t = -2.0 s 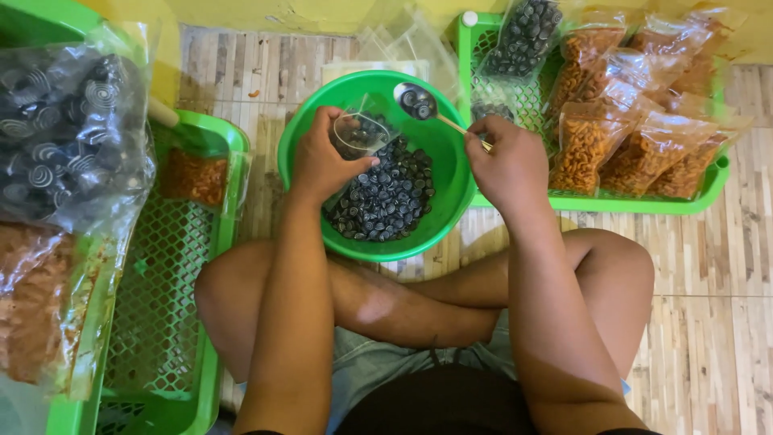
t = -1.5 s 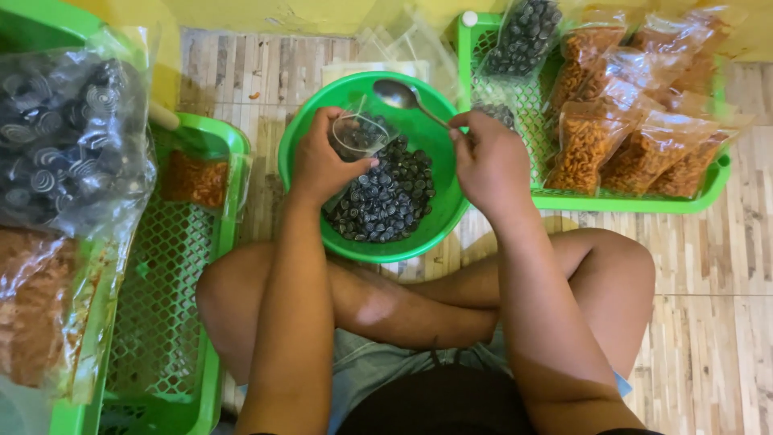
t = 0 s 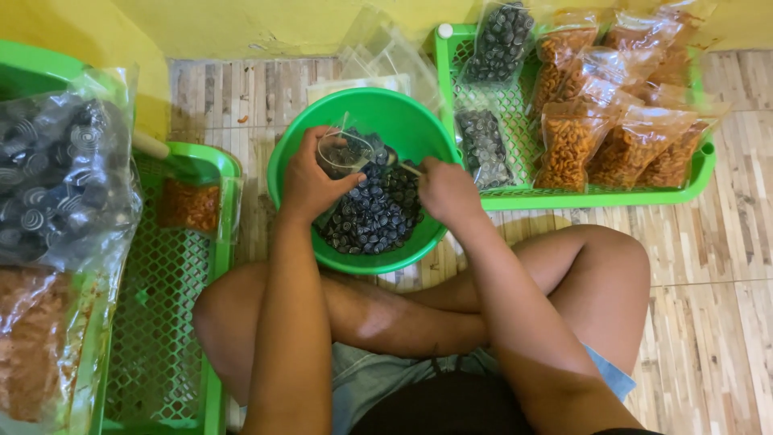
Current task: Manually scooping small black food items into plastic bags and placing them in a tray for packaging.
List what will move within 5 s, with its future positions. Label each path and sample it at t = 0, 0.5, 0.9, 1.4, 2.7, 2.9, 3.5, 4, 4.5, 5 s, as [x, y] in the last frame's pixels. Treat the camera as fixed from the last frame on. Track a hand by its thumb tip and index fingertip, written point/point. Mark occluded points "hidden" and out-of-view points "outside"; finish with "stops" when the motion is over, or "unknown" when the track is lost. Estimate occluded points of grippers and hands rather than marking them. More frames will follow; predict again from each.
metal spoon: [403, 166] [410, 136] [389, 140] [410, 156] [402, 146] [415, 131] [383, 142] [421, 146] [383, 192] hidden
clear bag of black snacks: [342, 163] [344, 164] [347, 162] [345, 163] [343, 163] [343, 163] [343, 162] [338, 156] [332, 150] [370, 169]
left hand: [365, 174]/[334, 130] [366, 179]/[337, 132] [367, 180]/[336, 132] [368, 179]/[340, 134] [364, 181]/[336, 134] [364, 181]/[335, 133] [365, 179]/[332, 133] [370, 173]/[327, 129] [367, 157]/[305, 127] [413, 216]/[328, 128]
right hand: [422, 178]/[422, 178] [452, 157]/[442, 151] [427, 157]/[422, 151] [433, 177]/[435, 176] [432, 161]/[422, 160] [451, 148]/[439, 146] [428, 159]/[413, 152] [440, 164]/[438, 156] [402, 210]/[405, 206] [370, 209]/[397, 141]

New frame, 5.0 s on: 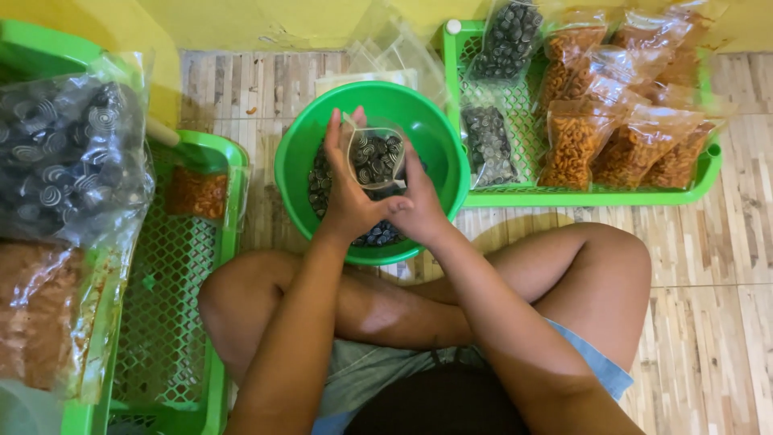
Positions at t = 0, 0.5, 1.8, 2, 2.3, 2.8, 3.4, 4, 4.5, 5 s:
clear bag of black snacks: [376, 160] [384, 182] [402, 205] [402, 205] [425, 208] [411, 215] [405, 231] stops
left hand: [416, 206]/[336, 117] [426, 233]/[341, 137] [394, 189]/[373, 172] [394, 171]/[375, 179] [407, 187]/[399, 165] [379, 172]/[363, 182] [400, 190]/[382, 188] [408, 192]/[388, 202] stops
right hand: [374, 199]/[402, 132] [376, 221]/[382, 155] [395, 202]/[400, 171] [394, 205]/[399, 171] [421, 190]/[428, 168] [402, 218]/[411, 180] [410, 188]/[410, 188] [410, 202]/[410, 206] [411, 198]/[412, 203] [411, 193]/[407, 194]

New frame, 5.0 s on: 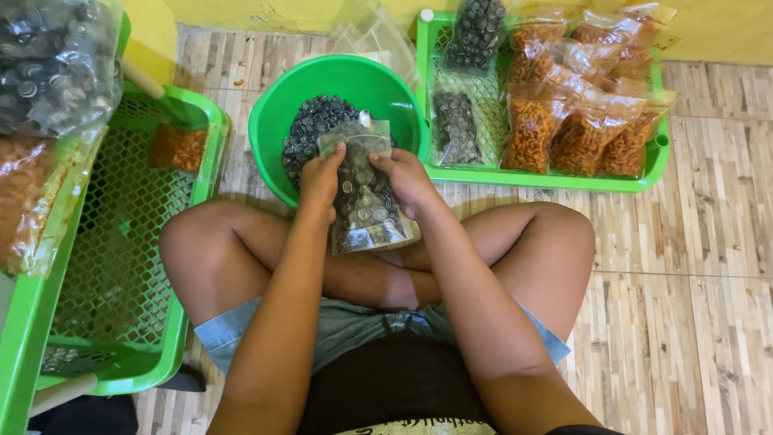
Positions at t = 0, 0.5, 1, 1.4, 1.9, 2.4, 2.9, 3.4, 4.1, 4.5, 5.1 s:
clear bag of black snacks: [364, 188] [363, 186] [364, 140] [365, 122] [364, 145] [391, 148] [389, 151] [388, 153] [405, 142] [405, 139] [390, 127]
left hand: [355, 135]/[340, 154] [349, 135]/[344, 153] [319, 115]/[342, 100] [311, 116]/[340, 92] [306, 112]/[329, 116] [390, 137]/[370, 115] [377, 121]/[368, 120] [384, 123]/[366, 125] [417, 183]/[384, 116] [419, 185]/[398, 133] [407, 172]/[380, 130]
right hand: [371, 154]/[369, 157] [376, 152]/[374, 155] [387, 136]/[385, 107] [398, 151]/[390, 83] [375, 140]/[380, 117] [412, 120]/[419, 124] [413, 113]/[423, 119] [394, 125]/[413, 118] [435, 98]/[451, 98] [440, 98]/[457, 89] [385, 150]/[404, 107]

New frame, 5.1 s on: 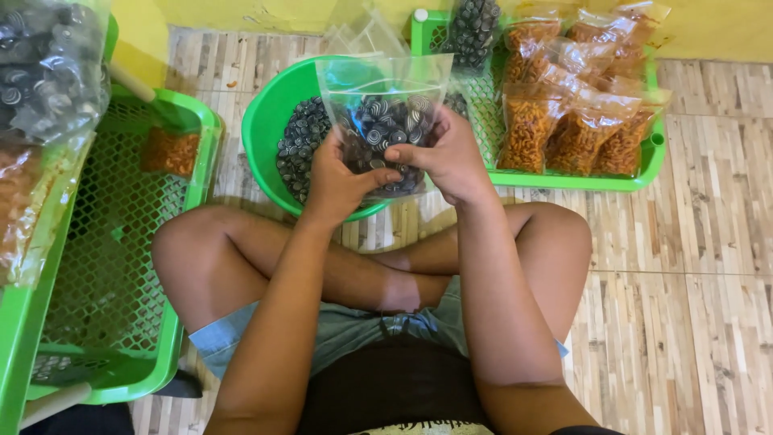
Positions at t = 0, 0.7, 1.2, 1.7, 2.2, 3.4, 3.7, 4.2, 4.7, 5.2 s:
clear bag of black snacks: [385, 130] [393, 127] [392, 123] [395, 120] [402, 102] [465, 42] stops
clear bag of orange snacks: [516, 70] [516, 70] [516, 70] [516, 70] [516, 70] [516, 70] [516, 70] [516, 70] [516, 70] [503, 107]
left hand: [403, 176]/[375, 133] [398, 164]/[381, 132] [392, 152]/[379, 123] [394, 146]/[381, 121] [404, 123]/[386, 96] [409, 126]/[401, 113] [417, 134]/[410, 120] [415, 141]/[409, 125] [412, 144]/[409, 127] [413, 152]/[409, 136]
right hand: [380, 153]/[399, 110] [390, 161]/[406, 108] [391, 155]/[404, 111] [402, 154]/[410, 109] [408, 139]/[427, 100] [464, 61]/[489, 37] [462, 66]/[491, 46] [456, 90]/[476, 78] [451, 99]/[474, 97] [493, 85]/[502, 75]

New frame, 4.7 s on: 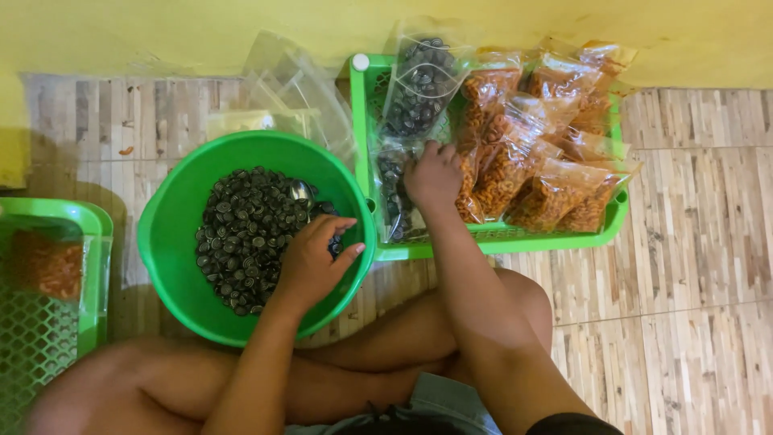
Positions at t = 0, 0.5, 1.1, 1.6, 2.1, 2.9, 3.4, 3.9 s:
clear bag of orange snacks: [471, 163] [461, 186] [483, 120] [477, 121] [487, 121] stops
right hand: [402, 159]/[429, 153] [449, 143]/[459, 132] [520, 97]/[526, 118] [493, 99]/[519, 84] [389, 182]/[426, 166] [384, 175]/[426, 158] [407, 138]/[428, 142] [399, 137]/[423, 135]

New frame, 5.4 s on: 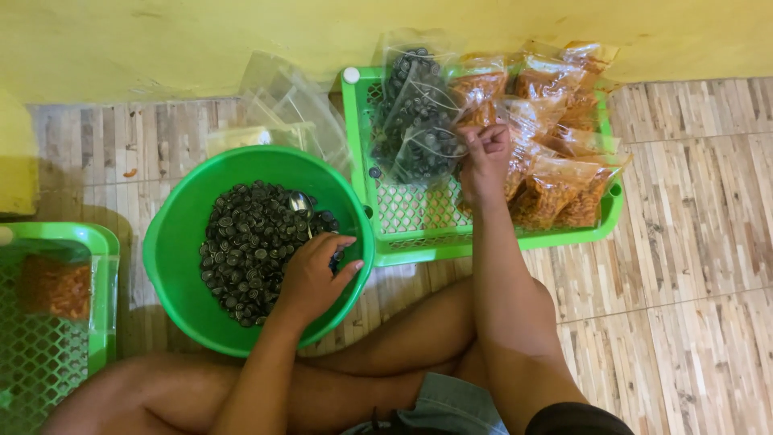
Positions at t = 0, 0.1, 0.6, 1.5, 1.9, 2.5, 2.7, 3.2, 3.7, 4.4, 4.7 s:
clear bag of black snacks: [426, 153] [425, 158] [423, 188] [429, 171] [427, 163] [423, 132] [419, 129] [435, 128] [443, 125] [440, 118] [439, 116]
right hand: [470, 128]/[489, 137] [472, 133]/[486, 138] [452, 150]/[458, 143] [420, 172]/[494, 139] [400, 181]/[447, 167] [413, 159]/[441, 131] [413, 155]/[449, 121] [425, 158]/[460, 147] [434, 143]/[464, 142] [428, 141]/[448, 148] [433, 144]/[457, 147]

